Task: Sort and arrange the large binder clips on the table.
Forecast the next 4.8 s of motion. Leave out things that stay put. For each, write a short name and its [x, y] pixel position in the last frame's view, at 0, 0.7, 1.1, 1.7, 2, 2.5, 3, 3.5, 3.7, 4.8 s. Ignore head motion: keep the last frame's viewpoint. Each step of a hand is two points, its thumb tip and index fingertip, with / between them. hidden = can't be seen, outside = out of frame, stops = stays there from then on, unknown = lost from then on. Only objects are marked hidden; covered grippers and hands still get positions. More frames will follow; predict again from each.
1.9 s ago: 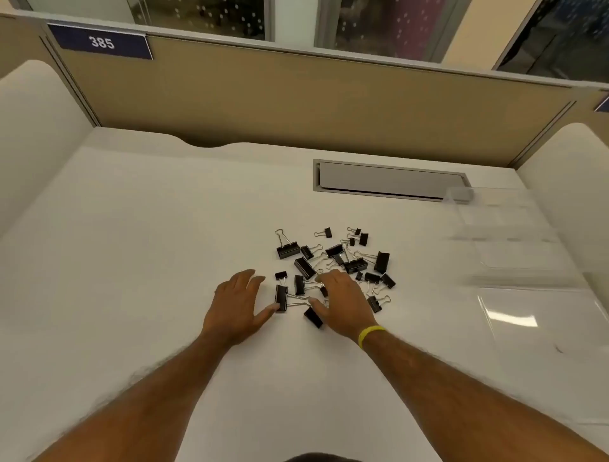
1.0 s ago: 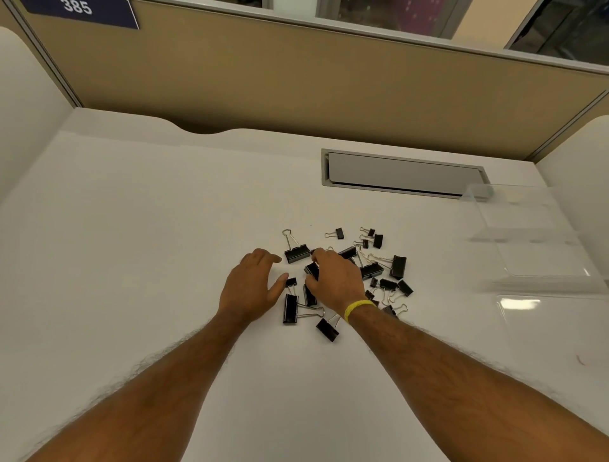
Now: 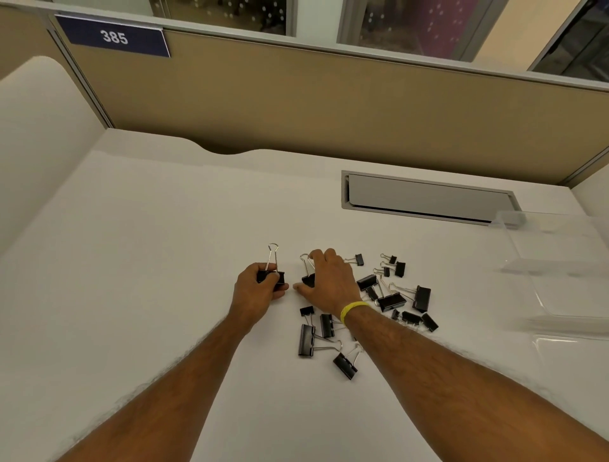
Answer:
large black binder clip: [271, 278] [286, 245] [290, 230] [279, 227] stops
large black binder clip: [309, 279] [298, 250] [301, 230] stops
large black binder clip: [306, 340] [306, 340] [306, 340] [306, 340] [306, 340] [306, 340] [306, 340] [301, 363] [300, 365] [283, 360]
medium black binder clip: [345, 366] [345, 366] [345, 366] [345, 366] [345, 366] [345, 366] [345, 366] [349, 368] [355, 373] [342, 353]
left hand: [273, 273]/[275, 268] [291, 239]/[296, 242] [280, 224]/[288, 225] [280, 233]/[271, 215] [278, 257]/[268, 231] [290, 301]/[271, 269] [314, 361]/[314, 324] [309, 380]/[311, 347] [308, 384]/[305, 351] [267, 364]/[283, 355]
right hand: [299, 282]/[312, 257] [285, 256]/[291, 237] [286, 230]/[297, 221] [285, 228]/[302, 214] [289, 243]/[310, 217] [309, 286]/[321, 250] [337, 333]/[344, 315] [346, 375]/[344, 357] [357, 379]/[348, 366] [335, 358]/[342, 347]

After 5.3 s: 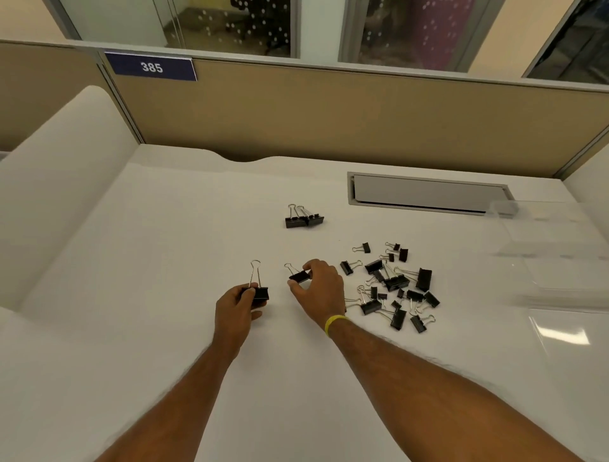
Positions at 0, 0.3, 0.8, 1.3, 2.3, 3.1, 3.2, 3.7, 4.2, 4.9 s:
large black binder clip: [259, 294] [254, 277] [276, 259] [310, 227] [336, 215] stops
medium black binder clip: [301, 276] [291, 266] stops
small black binder clip: [321, 291] [321, 291] [321, 291] [321, 291] [321, 291] [321, 291] [323, 291] [322, 296] [308, 300] [277, 306]
small black binder clip: [346, 268] [346, 268] [346, 268] [346, 268] [346, 268] [346, 267] [345, 270] [342, 270] [343, 274] [317, 294]
left hand: [248, 292]/[256, 287] [244, 273]/[251, 268] [267, 258]/[270, 254] [279, 240]/[282, 237] [300, 275]/[282, 248] [318, 289]/[325, 273] [313, 293]/[328, 280] [316, 296]/[327, 285] [314, 305]/[305, 286] [284, 311]/[273, 307]
right hand: [291, 279]/[304, 269] [281, 268]/[296, 258] [271, 270]/[285, 244] [301, 229]/[313, 220] [333, 212]/[343, 206] [343, 271]/[340, 255] [345, 274]/[339, 259] [348, 270]/[334, 263] [335, 276]/[344, 261] [310, 303]/[314, 284]

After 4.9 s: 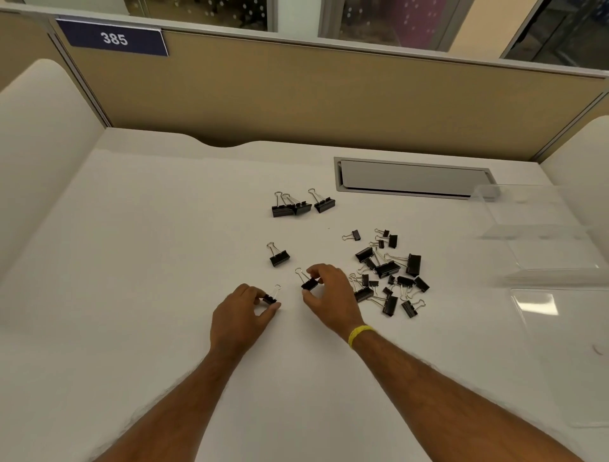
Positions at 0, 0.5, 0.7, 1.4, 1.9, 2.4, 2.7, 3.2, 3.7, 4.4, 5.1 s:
small black binder clip: [269, 299] [251, 322] [257, 326] [292, 346] [302, 352] stops
small black binder clip: [309, 284] [292, 310] stops
medium black binder clip: [332, 292] [332, 292] [332, 292] [332, 292] [332, 292] [327, 291] [303, 281] [259, 261] stops
small black binder clip: [356, 235] [356, 235] [356, 235] [356, 235] [356, 235] [356, 235] [356, 235] [356, 235] [356, 235] [350, 239] [320, 334]
left hand: [276, 303]/[265, 300] [260, 327]/[248, 323] [267, 332]/[251, 327] [294, 365]/[273, 349] [286, 342]/[271, 336] [277, 317]/[270, 322] [272, 293]/[267, 297] [243, 267]/[240, 265] [253, 266]/[252, 265] [281, 268]/[281, 271] [282, 304]/[281, 301]
right hand: [303, 294]/[306, 275] [284, 321]/[293, 295] [292, 325]/[293, 311] [292, 347]/[295, 338] [323, 328]/[327, 316] [322, 298]/[326, 282] [303, 288]/[297, 269] [263, 262]/[260, 253] [312, 244]/[310, 232] [346, 241]/[344, 237] [310, 336]/[316, 330]

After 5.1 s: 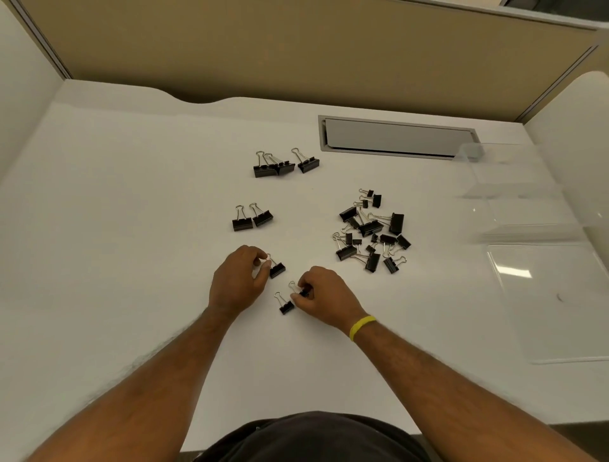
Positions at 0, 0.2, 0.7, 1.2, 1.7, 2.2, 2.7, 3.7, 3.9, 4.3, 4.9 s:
tiny black binder clip: [370, 192] [370, 192] [370, 192] [370, 192] [371, 190] [377, 181] [368, 224] [358, 304] stops
tiny black binder clip: [365, 204] [365, 204] [365, 204] [365, 204] [365, 204] [365, 199] [349, 225] [348, 304] stops
small black binder clip: [377, 201] [377, 201] [377, 201] [377, 201] [377, 201] [377, 201] [377, 201] [377, 201] [377, 201] [384, 201] [353, 199]
left hand: [266, 262]/[265, 259] [264, 259]/[262, 257] [292, 237]/[291, 232] [318, 211]/[316, 205] [359, 198]/[355, 192] [366, 202]/[361, 197] [354, 234]/[355, 224] [350, 277]/[352, 266] [354, 255]/[354, 248] [353, 229]/[352, 220] [350, 194]/[349, 196]
right hand: [294, 292]/[300, 286] [315, 282]/[313, 279] [366, 217]/[363, 213] [377, 207]/[376, 192] [371, 193]/[370, 185] [375, 182]/[377, 179] [370, 227]/[370, 222] [383, 288]/[380, 280] [390, 253]/[387, 248] [392, 207]/[389, 194] [353, 203]/[359, 186]

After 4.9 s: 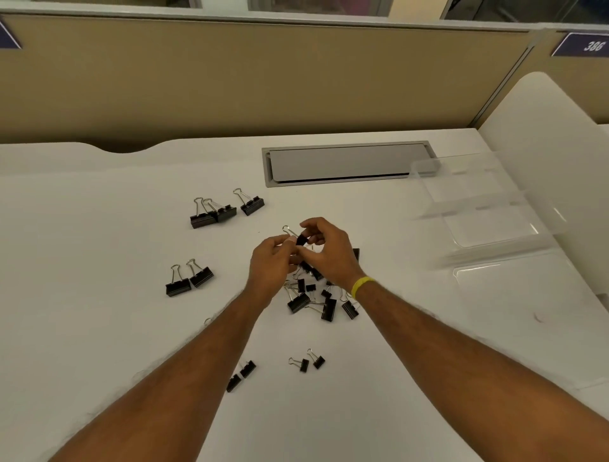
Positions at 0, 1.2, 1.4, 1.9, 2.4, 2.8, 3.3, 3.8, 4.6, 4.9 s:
small black binder clip: [301, 239] [238, 293] [227, 305] [185, 320] [193, 330] [194, 350] stops
medium black binder clip: hidden [290, 241] [268, 253] [213, 258] stops
large black binder clip: [325, 268] [325, 268] [325, 268] [325, 268] [325, 268] [325, 268] [325, 268] [320, 269] [273, 220] [244, 203]
left hand: [291, 240]/[292, 240] [225, 296]/[228, 288] [213, 307]/[216, 299] [172, 323]/[174, 314] [182, 332]/[185, 325] [178, 342]/[183, 344] [189, 333]/[194, 336] [209, 320]/[213, 322] [219, 280]/[222, 276] [224, 259]/[226, 253]
right hand: [295, 250]/[300, 229] [280, 253]/[284, 232] [263, 266]/[265, 246] [209, 269]/[214, 256] [236, 282]/[236, 266] [248, 310]/[244, 298] [291, 291]/[290, 283] [313, 277]/[322, 267] [265, 223]/[267, 216] [237, 206]/[240, 199]

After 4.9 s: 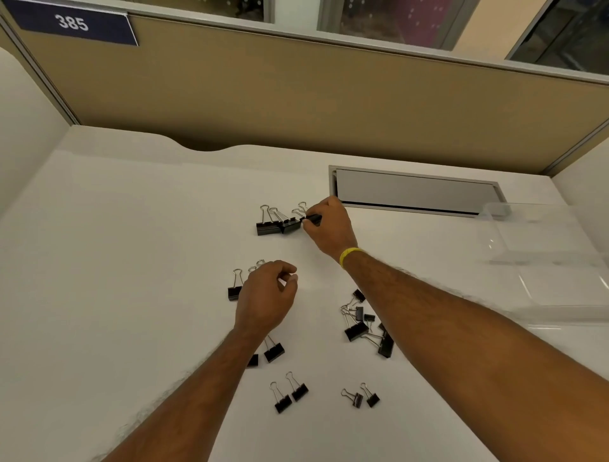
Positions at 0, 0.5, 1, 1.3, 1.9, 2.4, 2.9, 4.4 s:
large black binder clip: [415, 295] [415, 295] [415, 295] [415, 295] [415, 296] [375, 254] [296, 218] [286, 214]
left hand: [292, 274]/[294, 268] [293, 266]/[293, 258] [328, 313]/[313, 271] [359, 353]/[337, 295] [359, 356]/[336, 296] [321, 301]/[300, 262] [288, 289]/[268, 256] [342, 352]/[323, 302]
right hand: [306, 221]/[308, 214] [310, 227]/[315, 214] [346, 290]/[350, 262] [373, 328]/[383, 296] [417, 308]/[410, 286] [369, 260]/[375, 252] [288, 219]/[299, 216] [362, 342]/[380, 301]

